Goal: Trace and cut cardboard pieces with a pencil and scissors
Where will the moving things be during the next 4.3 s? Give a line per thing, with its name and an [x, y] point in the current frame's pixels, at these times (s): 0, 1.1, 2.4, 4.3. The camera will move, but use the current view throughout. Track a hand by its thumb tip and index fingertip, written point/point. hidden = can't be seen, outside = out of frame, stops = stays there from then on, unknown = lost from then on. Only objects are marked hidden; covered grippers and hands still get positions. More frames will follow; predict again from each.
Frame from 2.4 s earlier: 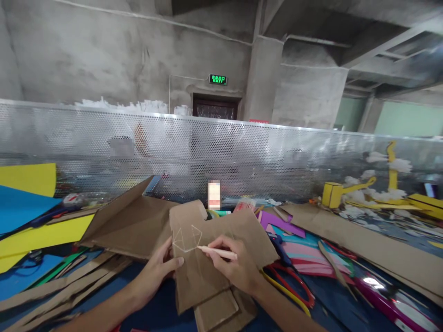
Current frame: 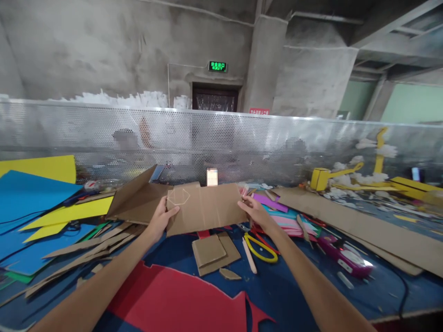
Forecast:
folded cardboard sheet with traced outline: [206, 207] [216, 200] [206, 197] [205, 181]
scissors with yellow and red handles: [258, 243] [258, 243] hidden [245, 218]
left hand: [180, 206]/[175, 197] [189, 204]/[195, 204] [196, 209]/[195, 205] [208, 188]/[207, 185]

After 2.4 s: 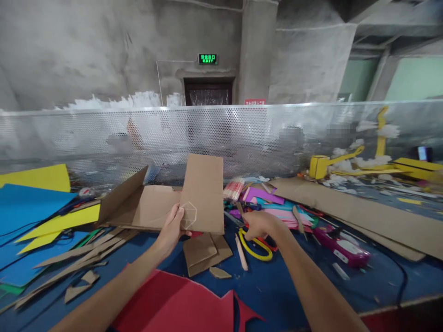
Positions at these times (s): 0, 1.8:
folded cardboard sheet with traced outline: [195, 196] [195, 179]
left hand: [185, 210]/[185, 204] [198, 186]/[197, 183]

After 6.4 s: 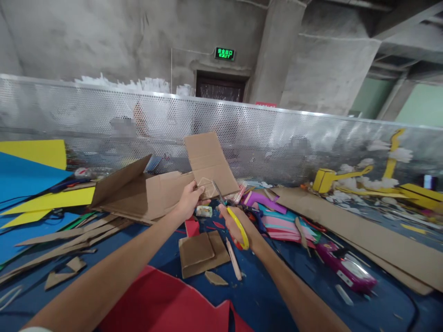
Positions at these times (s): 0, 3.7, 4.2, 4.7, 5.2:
folded cardboard sheet with traced outline: [201, 173] [225, 176] [212, 168] [210, 169] [211, 190]
scissors with yellow and red handles: [230, 219] hidden [259, 202] [245, 204] [262, 201]
left hand: [207, 188]/[205, 185] [224, 181]/[228, 184] [212, 172]/[216, 172] [212, 171]/[213, 176] [213, 185]/[216, 176]

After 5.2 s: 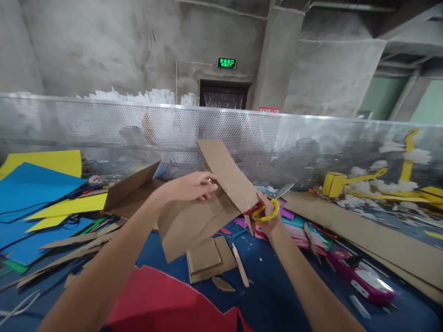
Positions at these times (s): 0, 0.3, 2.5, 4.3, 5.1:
folded cardboard sheet with traced outline: [216, 196] [219, 221] [198, 222] [189, 202] [196, 199]
scissors with yellow and red handles: [268, 206] [269, 204] [241, 210] [224, 221] [248, 200]
left hand: [218, 190]/[220, 182] [206, 198]/[204, 210] [201, 205]/[207, 206] [182, 193]/[182, 190] [191, 199]/[195, 195]
right hand: [258, 192]/[259, 196] [257, 194]/[253, 194] [230, 200]/[230, 202] [211, 222]/[218, 215] [237, 200]/[242, 196]

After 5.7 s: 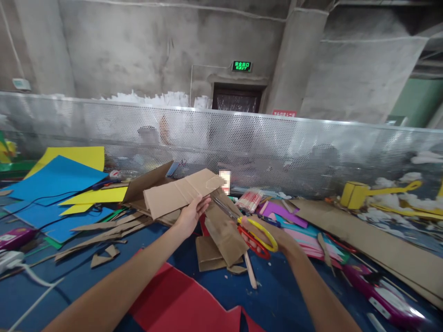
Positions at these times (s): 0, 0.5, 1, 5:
scissors with yellow and red handles: [246, 226] [240, 225] [233, 222] hidden
left hand: [201, 197]/[205, 195] [201, 197]/[205, 196] [205, 197]/[208, 195] [188, 195]/[191, 193]
right hand: [237, 222]/[246, 240] [233, 222]/[234, 232] [226, 217]/[237, 231] unknown

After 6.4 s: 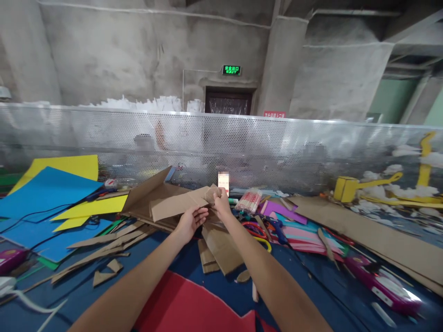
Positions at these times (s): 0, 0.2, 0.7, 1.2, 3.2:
folded cardboard sheet with traced outline: [199, 205] [198, 205] [201, 205] [200, 211] [206, 219]
scissors with yellow and red handles: [258, 240] [258, 240] [258, 240] [258, 240] [243, 223]
left hand: [199, 208]/[202, 209] [199, 208]/[201, 209] [202, 205]/[202, 215] [200, 199]/[197, 196] [203, 201]/[201, 198]
right hand: [212, 194]/[214, 189] [213, 191]/[214, 189] [218, 191]/[218, 190] [206, 196]/[205, 197] [234, 227]/[229, 219]

